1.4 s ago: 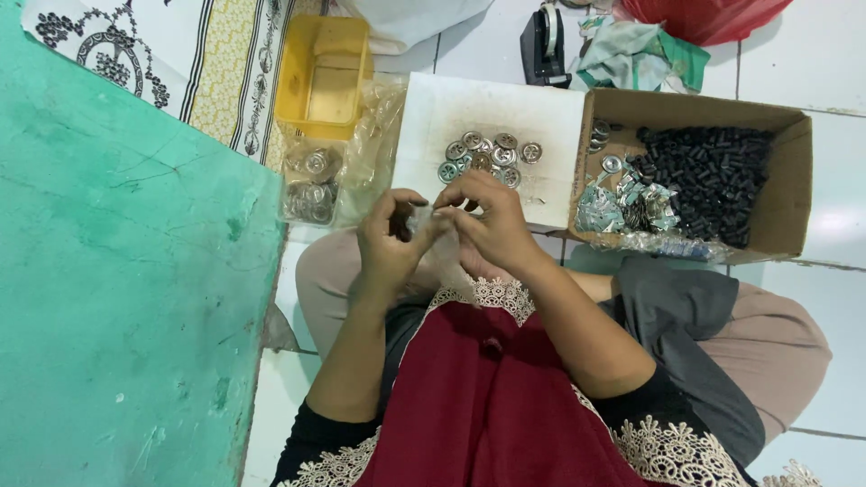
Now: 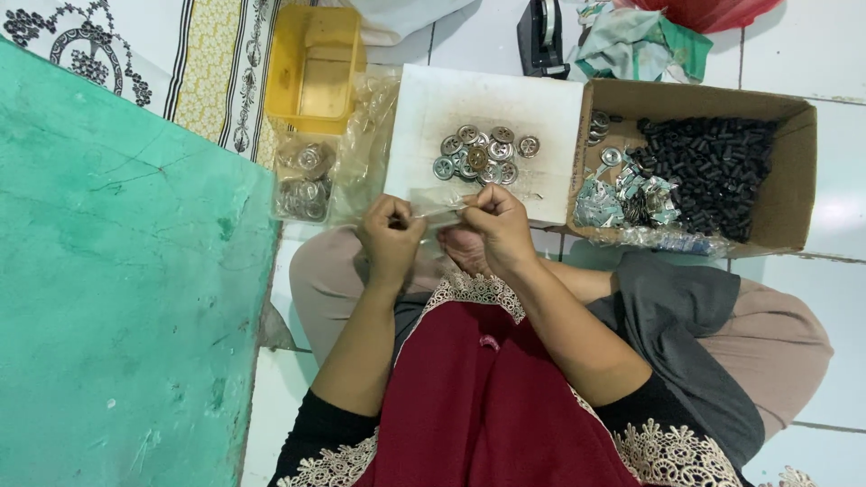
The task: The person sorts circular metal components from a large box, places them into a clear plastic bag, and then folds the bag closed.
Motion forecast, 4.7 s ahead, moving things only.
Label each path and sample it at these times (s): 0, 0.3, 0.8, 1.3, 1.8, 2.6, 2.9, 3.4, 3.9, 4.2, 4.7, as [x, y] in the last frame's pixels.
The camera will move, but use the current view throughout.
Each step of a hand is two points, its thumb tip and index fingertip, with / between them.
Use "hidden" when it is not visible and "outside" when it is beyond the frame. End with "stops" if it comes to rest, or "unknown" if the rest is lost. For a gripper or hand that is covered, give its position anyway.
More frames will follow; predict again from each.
small clear plastic bag: [437, 225] [429, 235] [439, 235] [443, 232] [442, 244] [440, 175] [443, 168] [443, 170] [443, 169] [444, 167] [437, 181]
stack of round metal discs: [478, 160] [478, 160] [478, 160] [478, 160] [478, 160] [487, 152] [490, 150] [495, 141] [499, 135] [484, 129] [430, 153]
left hand: [415, 217]/[403, 223] [408, 214]/[401, 197] [431, 231]/[420, 213] [431, 228]/[420, 194] [437, 213]/[446, 213] [431, 185]/[435, 172] [431, 175]/[437, 160] [432, 170]/[437, 152] [435, 166]/[440, 147] [434, 166]/[436, 143] [427, 163]/[428, 135]
right hand: [462, 212]/[478, 209] [430, 243]/[433, 199] [450, 218]/[455, 187] [438, 220]/[449, 187] [442, 216]/[451, 176] [475, 180]/[468, 153] [478, 171]/[474, 153] [485, 166]/[482, 158] [495, 147]/[498, 142] [499, 128]/[505, 125] [443, 156]/[446, 146]

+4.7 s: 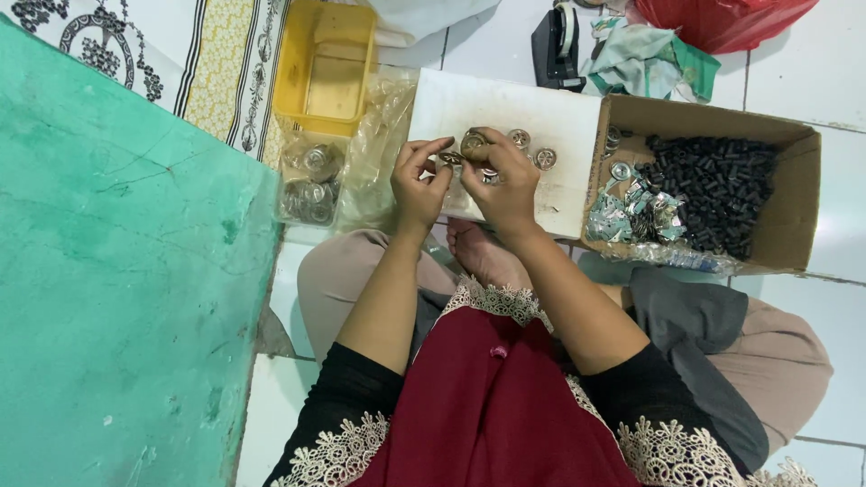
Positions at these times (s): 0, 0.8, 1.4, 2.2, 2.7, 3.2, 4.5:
small clear plastic bag: [455, 187] [456, 188] [432, 174] [464, 168] [467, 178] stops
stack of round metal discs: [452, 158] [458, 168] [432, 190] [463, 188] stops
stack of round metal discs: hidden hidden [481, 155] [498, 151] [475, 135] [471, 161] [462, 181]
bunch of round metal discs: [475, 139] [475, 139] [475, 139] [475, 139] hidden hidden [493, 143]
left hand: [444, 168]/[448, 140] [449, 169]/[455, 140] [415, 164]/[421, 138] [452, 161]/[450, 132] [461, 163]/[456, 131] [460, 163]/[459, 134] [456, 153]/[453, 132]
right hand: [464, 162]/[469, 152] [466, 167]/[455, 129] [475, 191]/[463, 170] [493, 153]/[493, 140] [484, 135]/[489, 124] [476, 166]/[467, 141] [470, 165]/[485, 106]

